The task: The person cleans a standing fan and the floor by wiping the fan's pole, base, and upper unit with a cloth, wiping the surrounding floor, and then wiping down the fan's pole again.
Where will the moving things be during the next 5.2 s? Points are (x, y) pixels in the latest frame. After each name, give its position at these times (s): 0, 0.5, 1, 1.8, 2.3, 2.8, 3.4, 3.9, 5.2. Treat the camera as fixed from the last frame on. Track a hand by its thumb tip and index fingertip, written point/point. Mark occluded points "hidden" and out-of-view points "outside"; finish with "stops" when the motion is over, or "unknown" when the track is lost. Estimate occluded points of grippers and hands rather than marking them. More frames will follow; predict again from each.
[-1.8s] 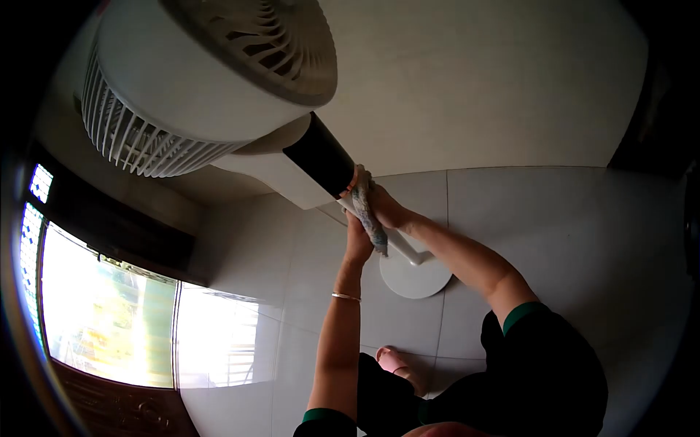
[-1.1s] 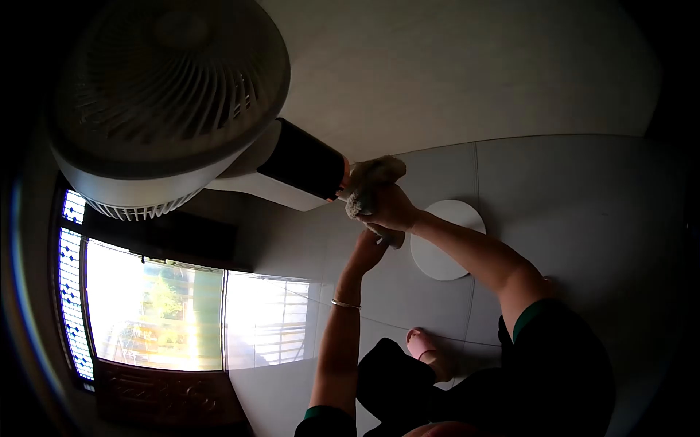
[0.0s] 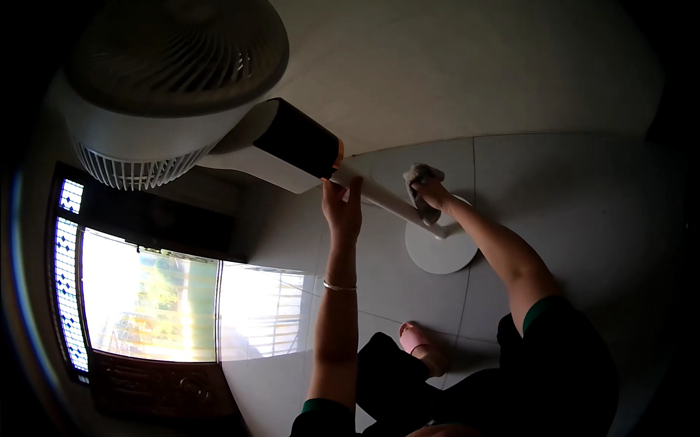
grey and blue cleaning cloth: (422, 186) (393, 185) (460, 228) (421, 156) (419, 157) (418, 157) (421, 154) (420, 154) (369, 163)
left hand: (359, 178)/(344, 167) (358, 179)/(344, 170) (360, 179)/(346, 171) (361, 170)/(339, 163) (367, 167)/(347, 163) (371, 166)/(352, 165) stops
right hand: (411, 188)/(412, 194) (387, 192)/(387, 194) (440, 216)/(441, 213) (358, 155)/(341, 120) (358, 160)/(341, 126) (358, 158)/(344, 126) (358, 162)/(341, 124) (357, 162)/(339, 125) (365, 163)/(358, 124)

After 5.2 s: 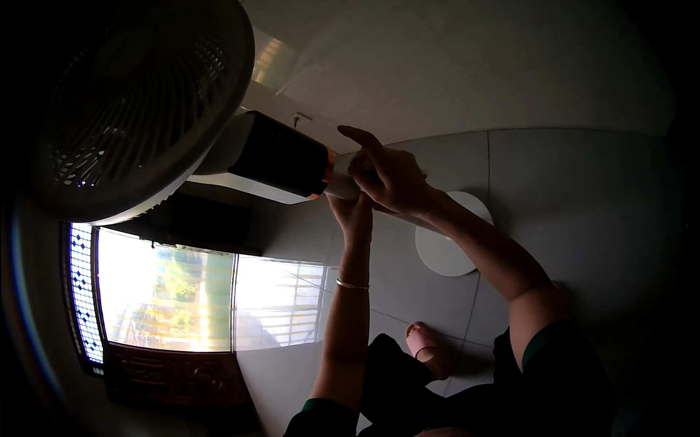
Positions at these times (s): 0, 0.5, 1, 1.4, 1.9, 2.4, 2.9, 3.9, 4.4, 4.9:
grey and blue cleaning cloth: (361, 173) (393, 229) (324, 245) (221, 161) (245, 146) (329, 187) (429, 217) (302, 234) (329, 274) (406, 314)
left hand: (370, 176)/(345, 168) (359, 220)/(346, 205) (298, 236)/(307, 222) (197, 165)/(207, 141) (233, 155)/(251, 132) (326, 194)/(325, 180) (435, 225)/(431, 211) (300, 232)/(293, 214) (332, 275)/(316, 255) (389, 307)/(380, 277)
right hand: (357, 172)/(347, 131) (364, 186)/(366, 160) (337, 199)/(343, 169) (330, 191)/(340, 188) (338, 192)/(341, 187) (340, 188)/(343, 169) (342, 192)/(344, 183) (337, 189)/(342, 181) (337, 194)/(343, 170) (402, 321)/(401, 294)

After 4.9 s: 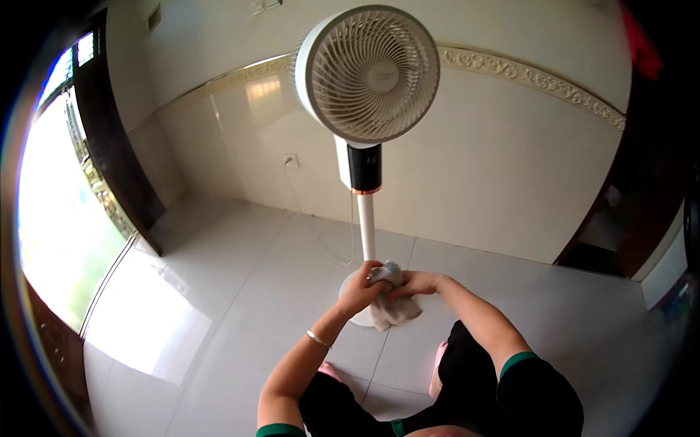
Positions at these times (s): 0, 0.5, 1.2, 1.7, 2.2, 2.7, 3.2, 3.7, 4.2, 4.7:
grey and blue cleaning cloth: (390, 296) (451, 296) (449, 298) (450, 307) (446, 310) (394, 307) (439, 242) (419, 260) (437, 250) (398, 253)
left hand: (386, 284)/(381, 265) (397, 310)/(394, 303) (364, 325)/(360, 323) (362, 326)/(358, 323) (362, 327)/(357, 323) (384, 316)/(383, 301) (382, 315)/(383, 304) (380, 323)/(379, 318) (379, 325)/(375, 321) (377, 331)/(373, 324)
right hand: (390, 298)/(381, 288) (446, 295)/(452, 291) (448, 293)/(452, 283) (447, 302)/(451, 297) (446, 313)/(450, 309) (405, 308)/(396, 294) (453, 243)/(453, 231) (405, 231)/(409, 223) (417, 218)/(425, 209) (382, 217)/(388, 210)

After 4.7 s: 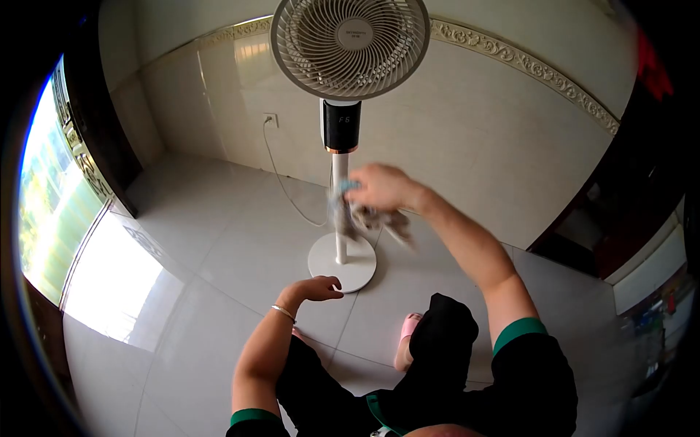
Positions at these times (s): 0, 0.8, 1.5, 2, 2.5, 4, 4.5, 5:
grey and blue cleaning cloth: (365, 215) (498, 18) (425, 54) (531, 64) (405, 272) (384, 255) (360, 254) (301, 299)
left hand: (342, 297)/(338, 290) (336, 299)/(332, 292) (336, 299)/(333, 291) (331, 298)/(328, 292) (296, 292)/(296, 291) (317, 339)/(329, 329) (320, 333)/(332, 323) (329, 341)/(340, 331)
right hand: (351, 176)/(359, 170) (473, 26)/(473, 21) (422, 93)/(427, 89) (474, 69)/(484, 66) (403, 266)/(413, 261) (383, 255)/(384, 251) (359, 256)/(360, 246) (311, 290)/(310, 287)

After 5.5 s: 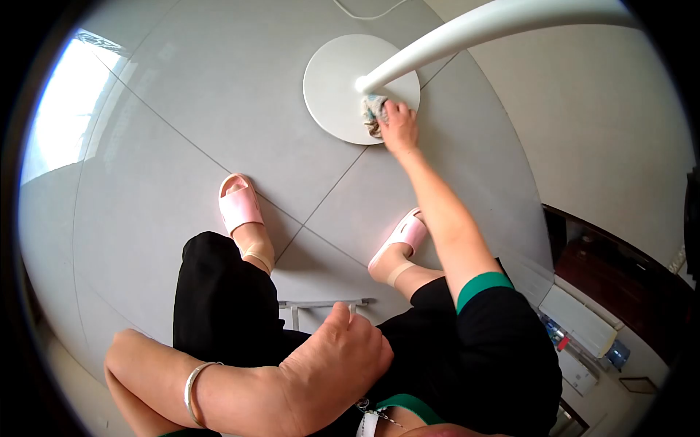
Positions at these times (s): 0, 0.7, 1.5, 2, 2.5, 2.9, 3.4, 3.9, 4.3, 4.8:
grey and blue cleaning cloth: (374, 114) (373, 111) (355, 150) (371, 37) (419, 94) (298, 109) (331, 50) (324, 52) (321, 122) (395, 42)
left hand: (352, 364)/(373, 343) (344, 368)/(364, 346) (348, 368)/(366, 347) (350, 343)/(355, 318) (348, 343)/(355, 318) (348, 347)/(355, 326) (340, 344)/(347, 318) (342, 344)/(349, 320) (341, 350)/(348, 326) (351, 345)/(354, 322)
right hand: (380, 119)/(387, 104) (372, 111)/(387, 104) (351, 137)/(354, 121) (378, 41)/(379, 23) (408, 96)/(423, 85) (303, 113)/(312, 94) (323, 74)/(328, 61) (332, 71)/(329, 56) (344, 131)/(332, 121) (408, 49)/(399, 35)

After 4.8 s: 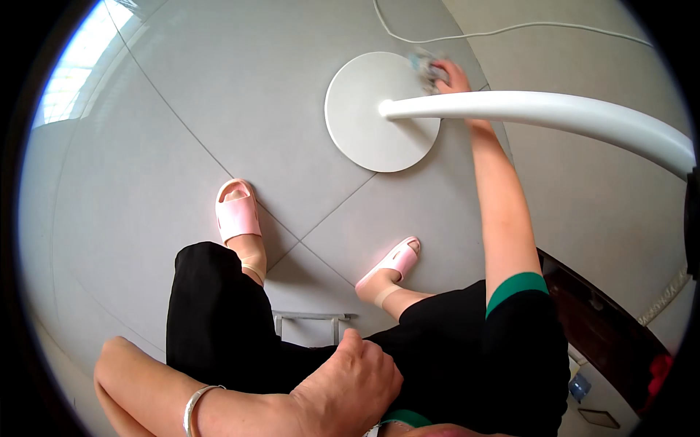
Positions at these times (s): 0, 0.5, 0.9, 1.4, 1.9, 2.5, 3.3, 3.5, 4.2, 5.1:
grey and blue cleaning cloth: (429, 71) (434, 127) (356, 219) (512, 278) (500, 378) (484, 344) (507, 360) (496, 361) (453, 353) (637, 192)
left hand: (370, 392)/(372, 371) (367, 406)/(374, 383) (334, 378)/(331, 356) unknown
right hand: (440, 82)/(435, 65) (431, 137)/(435, 125) (381, 208)/(373, 195) (533, 284)/(541, 260) (540, 381)/(544, 364) (517, 346)/(529, 300) (545, 360)/(530, 359) (548, 343)/(531, 338) (477, 353)/(468, 320) (668, 210)/(658, 152)

